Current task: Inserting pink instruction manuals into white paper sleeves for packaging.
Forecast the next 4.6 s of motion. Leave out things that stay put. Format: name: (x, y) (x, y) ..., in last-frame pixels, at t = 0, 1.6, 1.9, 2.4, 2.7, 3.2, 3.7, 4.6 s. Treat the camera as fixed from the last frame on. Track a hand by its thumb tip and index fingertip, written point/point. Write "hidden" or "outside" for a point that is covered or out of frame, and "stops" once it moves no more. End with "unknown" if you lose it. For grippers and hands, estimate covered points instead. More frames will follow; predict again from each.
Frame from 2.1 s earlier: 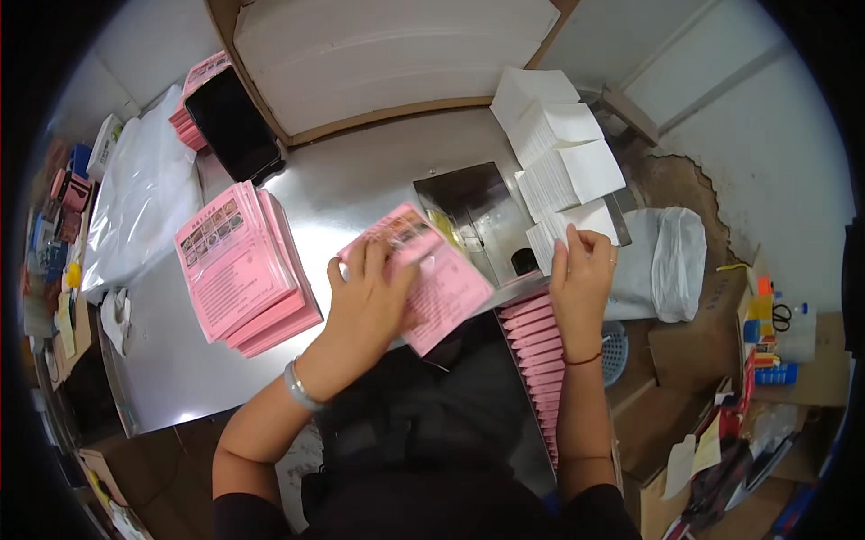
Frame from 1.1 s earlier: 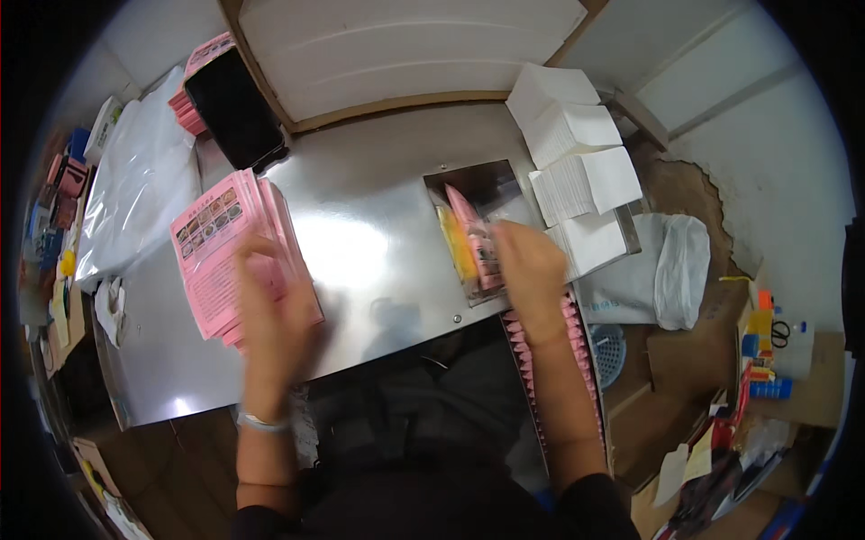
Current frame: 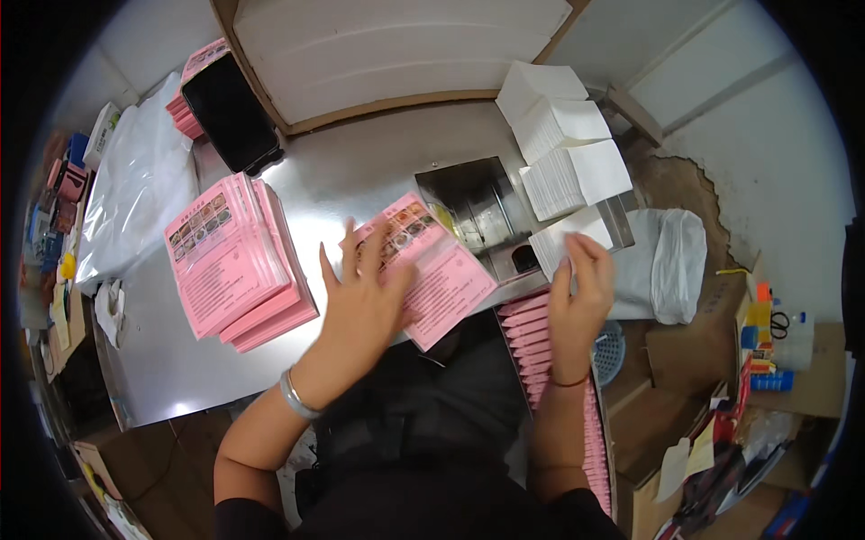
pink printed sleeve: (220, 254) (427, 293) (420, 272) (412, 266) (440, 297) (481, 237) (506, 243) hidden
pink printed sleeve: hidden (221, 255) (221, 255) (221, 255) (221, 255) (221, 255) (432, 279) (406, 268)
folded white tissue: hidden (509, 273) (406, 277) hidden hidden hidden hidden hidden
folded white tissue: hidden hidden hidden (572, 241) (493, 284) hidden hidden hidden
left hand: (408, 307)/(407, 275) (415, 322)/(421, 289) (393, 317)/(390, 278) (440, 299)/(416, 254) (404, 327)/(417, 284) (304, 279)/(282, 235) (436, 314)/(428, 286) (425, 307)/(411, 259)
right hand: (571, 260)/(569, 238) (515, 293)/(507, 268) (420, 291)/(402, 271) (555, 255)/(562, 238) (497, 307)/(486, 279) (507, 232)/(509, 227) (562, 257)/(564, 235) (568, 171)/(588, 157)

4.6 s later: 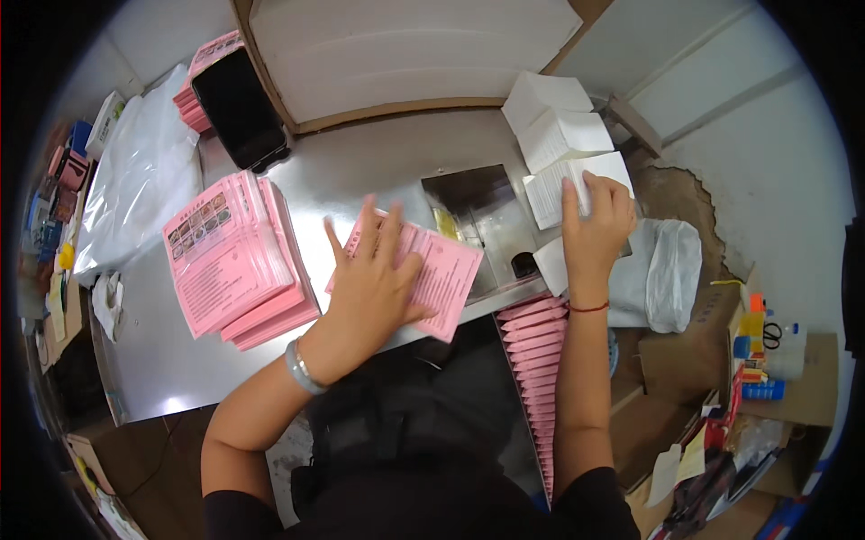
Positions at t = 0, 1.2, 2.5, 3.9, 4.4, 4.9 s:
pink printed sleeve: (407, 270) (502, 232) hidden hidden hidden hidden
pink printed sleeve: (219, 254) (216, 251) (415, 287) (471, 225) (502, 236) hidden
pink printed sleeve: hidden hidden (248, 240) (248, 240) (375, 256) (440, 286)
folded white tissue: hidden (565, 252) (430, 297) hidden hidden hidden
left hand: (426, 308)/(413, 261) (202, 265)/(172, 233) (402, 322)/(394, 283) (427, 318)/(449, 269) (378, 283)/(357, 268) (432, 312)/(425, 291)
right hand: (568, 180)/(588, 167) (543, 261)/(550, 246) (433, 309)/(418, 290) (472, 237)/(468, 227) (568, 225)/(576, 204) (578, 220)/(580, 210)

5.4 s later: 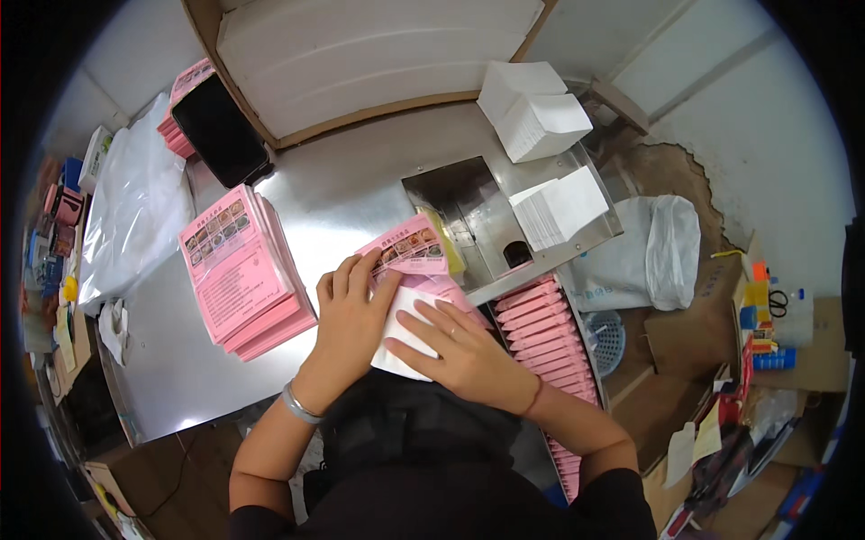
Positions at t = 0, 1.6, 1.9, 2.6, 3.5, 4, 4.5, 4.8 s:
pink printed sleeve: (422, 283) (463, 232) (463, 232) hidden hidden hidden hidden hidden
pink printed sleeve: (234, 263) (235, 254) (341, 261) (414, 266) (467, 258) (513, 244) stops
pink printed sleeve: hidden hidden (232, 258) (232, 258) (232, 258) (241, 257) (343, 277) (426, 269)
folded white tissue: hidden hidden (566, 203) (414, 268) hidden hidden hidden hidden
folded white tissue: hidden hidden hidden hidden hidden hidden (564, 215) (435, 320)
left hand: (387, 310)/(383, 279) (272, 274)/(252, 257) (336, 268)/(322, 260) (407, 315)/(404, 283) (387, 286)/(417, 245) (287, 301)/(252, 245) (340, 274)/(335, 246) (396, 310)/(400, 274)
right hand: (427, 332)/(413, 297) (512, 217)/(513, 208) (548, 218)/(552, 198) (471, 264)/(463, 238) (387, 272)/(393, 255) (545, 226)/(559, 217) (552, 233)/(557, 213) (443, 326)/(433, 293)

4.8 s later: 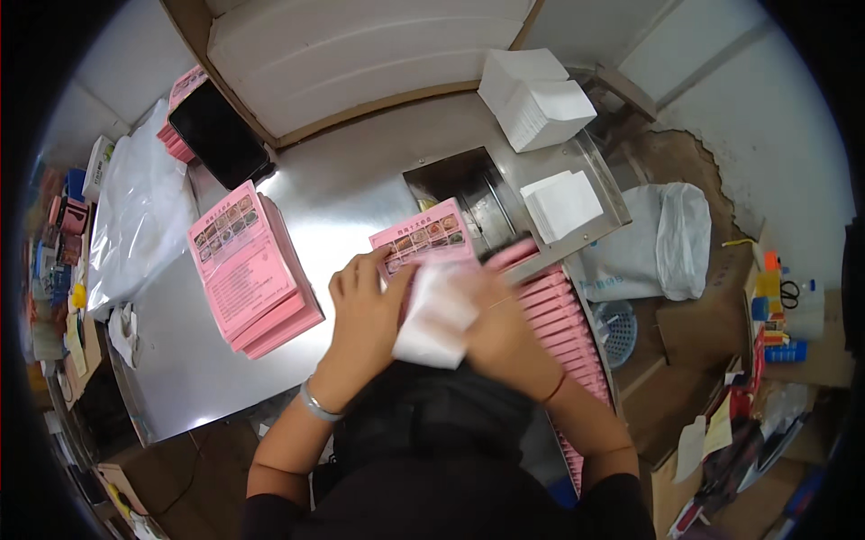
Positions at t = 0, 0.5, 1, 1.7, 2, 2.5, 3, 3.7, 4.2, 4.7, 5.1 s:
pink printed sleeve: (427, 263) (411, 263) (431, 277) (490, 221) (490, 221) hidden hidden hidden hidden hidden hidden
pink printed sleeve: (241, 259) (241, 259) (241, 259) (224, 259) (435, 272) (405, 261) (429, 274) (432, 272) (442, 281) (483, 222) (483, 222)
stack of white tissues: (562, 205) (562, 205) (562, 205) (562, 205) (562, 205) (562, 205) (562, 205) (562, 205) (562, 205) (569, 212) (416, 286)
folded white tissue: (437, 315) (416, 253) hidden hidden hidden hidden hidden hidden hidden hidden hidden
folded white tissue: hidden (565, 193) (482, 255) hidden hidden hidden hidden hidden hidden hidden hidden
folded white tissue: hidden hidden hidden hidden (561, 209) (418, 275) hidden hidden hidden hidden hidden
folded white tissue: hidden hidden hidden hidden hidden hidden (563, 217) (566, 208) (435, 303) hidden hidden
left hand: (399, 305)/(401, 269) (413, 313)/(418, 270) (409, 311)/(414, 273) (228, 281)/(212, 277) (446, 310)/(439, 284) (411, 322)/(411, 295) (438, 317)/(421, 278) (412, 307)/(408, 266) (405, 317)/(419, 265) (414, 315)/(395, 278) (384, 301)/(358, 242)
right hand: (445, 320)/(434, 287) (544, 221)/(551, 200) (487, 276)/(479, 243) (541, 221)/(547, 208) (560, 224)/(558, 203) (449, 267)/(429, 252) (545, 231)/(554, 208) (542, 227)/(550, 206) (444, 315)/(423, 293) (575, 185)/(584, 177) (420, 293)/(439, 252)

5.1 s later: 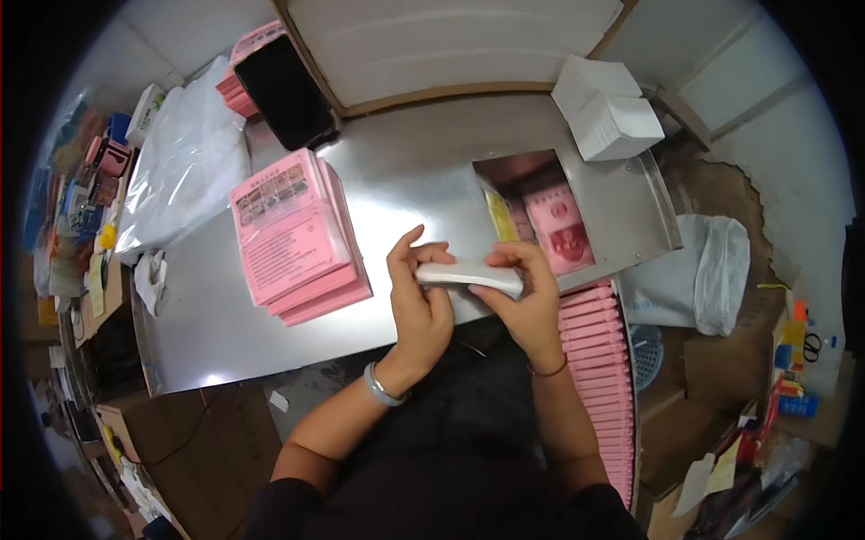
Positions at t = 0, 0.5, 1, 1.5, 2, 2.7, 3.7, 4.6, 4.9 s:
pink printed sleeve: (286, 225) (286, 225) (286, 220) (469, 268) (478, 270) (473, 261) (493, 274) (565, 234) (565, 234)
pink printed sleeve: hidden hidden hidden (280, 230) (280, 230) (280, 230) (280, 230) (437, 259) (474, 274)
stack of white tissues: (469, 277) (634, 114) hidden hidden hidden hidden hidden hidden hidden
stack of white tissues: (618, 127) (618, 127) (604, 122) (625, 214) (629, 221) stops
folded white tissue: hidden hidden hidden (641, 203) (644, 210) (475, 306) hidden hidden hidden
folded white tissue: hidden hidden hidden hidden hidden hidden hidden (641, 220) (497, 293)
left hand: (431, 288)/(416, 225) (377, 281)/(373, 216) (279, 236)/(261, 207) (471, 287)/(457, 267) (480, 294)/(464, 273) (444, 298)/(450, 264) (466, 313)/(471, 271) (426, 270)/(408, 257) (445, 300)/(446, 262)
right hand: (470, 285)/(495, 247) (653, 112)/(649, 110) (594, 106)/(606, 108) (633, 208)/(635, 196) (636, 220)/(638, 204) (517, 310)/(496, 286) (583, 264)/(588, 231) (617, 232)/(624, 208) (521, 312)/(504, 287)

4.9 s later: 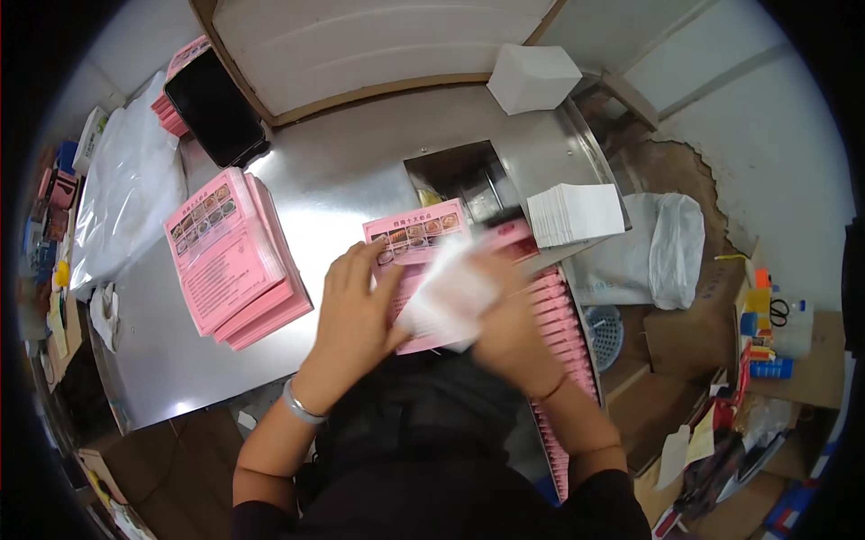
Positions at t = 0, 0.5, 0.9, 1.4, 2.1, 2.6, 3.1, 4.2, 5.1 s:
pink printed sleeve: (422, 274) (397, 254) (411, 256) (435, 224) (503, 222) hidden hidden hidden hidden
pink printed sleeve: (220, 250) (220, 250) (220, 250) (220, 250) (420, 259) (405, 244) (406, 244) (500, 216) hidden
pink printed sleeve: hidden hidden hidden hidden (219, 249) (219, 249) (219, 249) (333, 232) (402, 255)
folded white tissue: hidden hidden hidden hidden (585, 207) (395, 255) hidden hidden hidden
left hand: (394, 304)/(391, 265) (414, 281)/(400, 234) (417, 308)/(399, 270) (462, 323)/(496, 281) (434, 304)/(416, 272) (400, 307)/(395, 283) (425, 303)/(395, 253) (349, 270)/(332, 252) (432, 280)/(414, 232)
right hand: (473, 310)/(452, 286) (568, 218)/(573, 201) (577, 220)/(580, 192) (443, 246)/(439, 234) (576, 219)/(579, 199) (420, 262)/(404, 245) (561, 233)/(564, 208) (551, 230)/(558, 209) (542, 231)/(547, 212)

